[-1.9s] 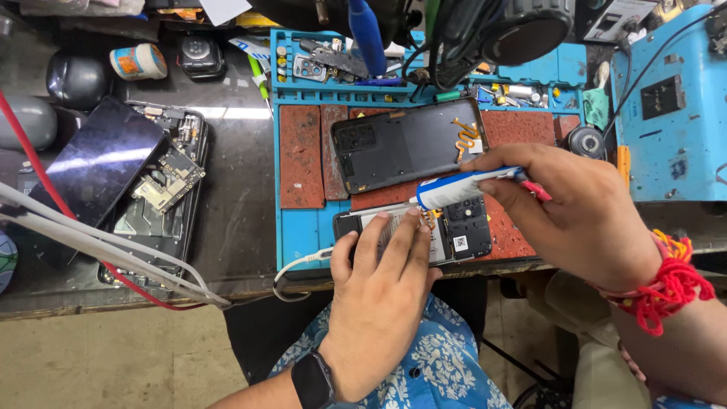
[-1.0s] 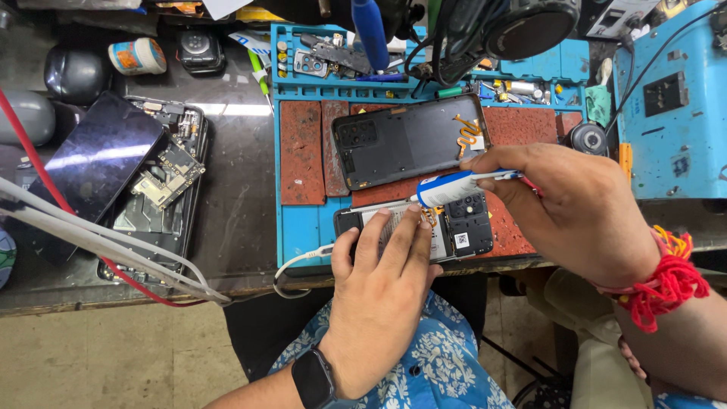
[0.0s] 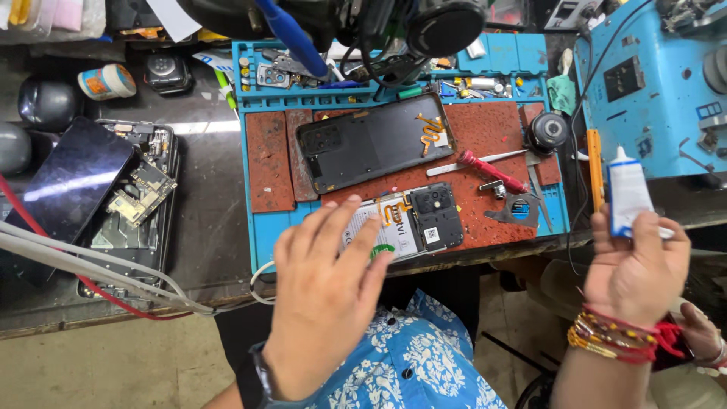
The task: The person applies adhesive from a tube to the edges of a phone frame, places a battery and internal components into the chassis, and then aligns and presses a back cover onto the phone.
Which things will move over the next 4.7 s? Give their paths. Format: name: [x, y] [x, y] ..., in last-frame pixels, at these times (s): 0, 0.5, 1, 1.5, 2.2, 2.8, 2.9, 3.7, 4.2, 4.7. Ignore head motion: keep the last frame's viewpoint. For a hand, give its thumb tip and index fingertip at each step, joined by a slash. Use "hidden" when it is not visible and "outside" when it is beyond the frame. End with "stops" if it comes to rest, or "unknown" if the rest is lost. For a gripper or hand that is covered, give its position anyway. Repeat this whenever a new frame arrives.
white and blue adhesive tube: [630, 198] [589, 190] stops
open phone chassis with battery: [389, 228] [385, 229] [387, 231] [382, 235] [400, 241] [399, 244] [399, 244] [408, 250] [404, 227] [396, 225]
left hand: [387, 259]/[374, 220] [365, 258]/[341, 200] [363, 287]/[348, 210] [361, 287]/[351, 200] [384, 261]/[378, 207] [384, 265]/[386, 210] [390, 267]/[386, 211] [394, 260]/[391, 229] [387, 245]/[389, 211] [393, 244]/[383, 209]
right hand: [653, 216]/[659, 217] [595, 211]/[614, 212] [533, 228]/[556, 222] [419, 265]/[432, 225] [435, 251]/[458, 206] [424, 228]/[425, 207] [423, 228]/[425, 208] [426, 235]/[431, 221] [425, 220]/[432, 209] [419, 218]/[428, 208]

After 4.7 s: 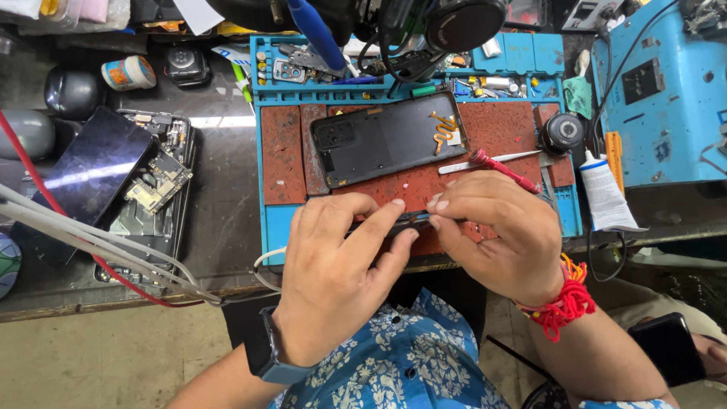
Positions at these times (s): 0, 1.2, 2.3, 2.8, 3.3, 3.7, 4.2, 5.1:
left hand: [408, 240]/[399, 205] [415, 244]/[404, 226] [410, 238]/[399, 222] [412, 241]/[400, 221] [409, 241]/[404, 212] [411, 242]/[403, 213] [413, 237]/[402, 221] [413, 243]/[409, 220]
right hand: [435, 215]/[446, 204] [408, 123]/[387, 101] [442, 236]/[439, 226] [440, 233]/[435, 223] stops

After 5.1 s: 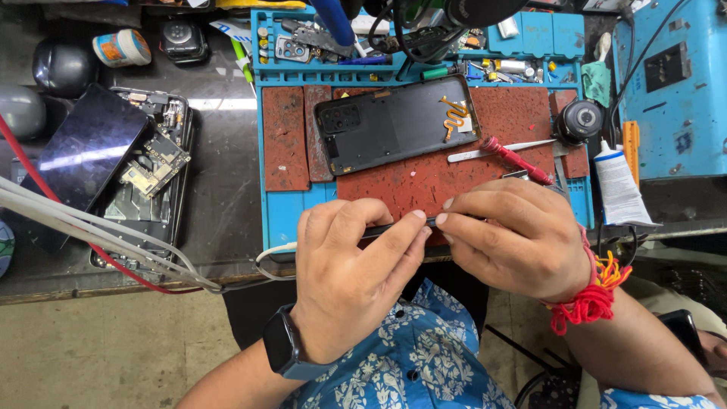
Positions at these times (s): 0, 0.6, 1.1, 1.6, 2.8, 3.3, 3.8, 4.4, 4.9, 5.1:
left hand: [424, 239]/[421, 216] [424, 239]/[421, 216] [421, 231]/[417, 207] [419, 234]/[422, 209] [418, 228]/[410, 208] stops

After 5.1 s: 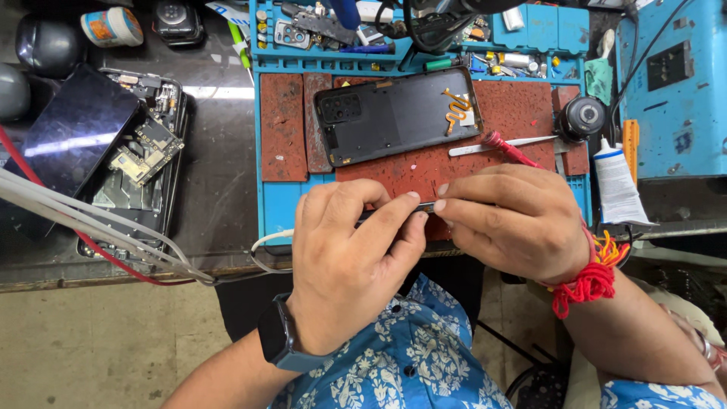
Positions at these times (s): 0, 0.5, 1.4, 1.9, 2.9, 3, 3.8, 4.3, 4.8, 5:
left hand: [420, 219]/[413, 198] [421, 212]/[415, 192] [415, 201]/[422, 177] [413, 202]/[423, 175] [393, 206]/[422, 175] [402, 205]/[417, 169] [424, 208]/[414, 195] [426, 210]/[419, 196] stops
right hand: [451, 214]/[441, 203] [455, 201]/[454, 184] [452, 175]/[452, 160] [455, 174]/[456, 154] [451, 183]/[444, 174] [451, 184]/[442, 176] [455, 198]/[458, 186] [458, 203]/[453, 196] [456, 211]/[459, 195] [462, 209]/[467, 188]

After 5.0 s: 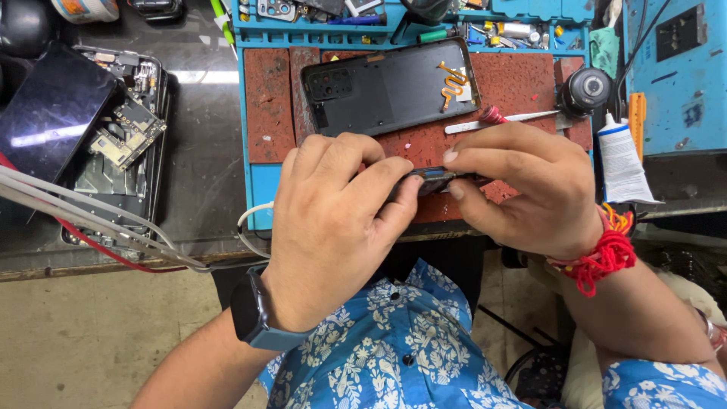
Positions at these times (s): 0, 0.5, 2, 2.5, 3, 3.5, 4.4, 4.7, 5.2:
open phone chassis with battery: [421, 180] [426, 178] [401, 199] [398, 195] [397, 196] [397, 196] [396, 196] [399, 197] [388, 199]
left hand: [414, 184]/[404, 169] [406, 178]/[404, 155] [376, 175]/[384, 132] [381, 195]/[381, 159] [396, 256]/[391, 152] [394, 252]/[390, 156] [393, 250]/[390, 157] [392, 245]/[396, 156] [369, 240]/[372, 158]
right hand: [453, 181]/[456, 156] [508, 179]/[525, 155] [457, 238]/[483, 141] [458, 237]/[474, 139] [454, 242]/[461, 142] [420, 239]/[413, 142] [411, 238]/[406, 148] [413, 239]/[412, 152] [421, 235]/[424, 141]

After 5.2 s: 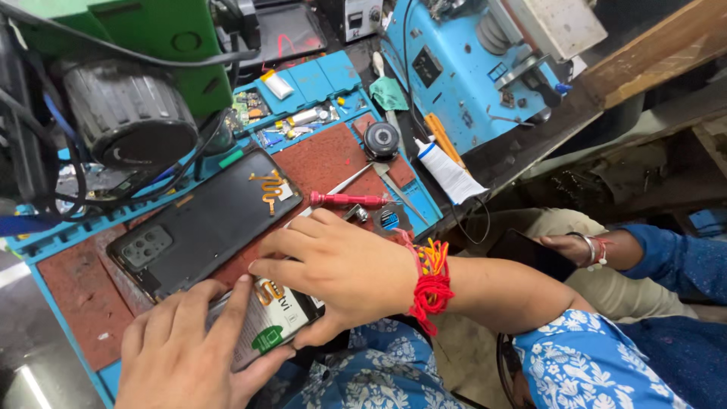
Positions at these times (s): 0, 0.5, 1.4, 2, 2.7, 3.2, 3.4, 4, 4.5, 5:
open phone chassis with battery: [264, 320] [267, 316] [262, 315] [263, 318] [287, 293] [285, 299] [285, 302] [282, 311] [248, 330] [272, 321]
left hand: [276, 356]/[240, 282] [281, 361]/[241, 283] [279, 366]/[238, 286] [279, 369]/[236, 286] [290, 326]/[265, 257] unknown
right hand: [300, 346]/[257, 268] [303, 343]/[256, 272] [296, 344]/[249, 270] [313, 335]/[278, 273] [429, 297]/[435, 280] [425, 310]/[431, 305] [415, 310]/[420, 306] [456, 299]/[453, 284] [391, 306]/[397, 240] [326, 325]/[294, 255]

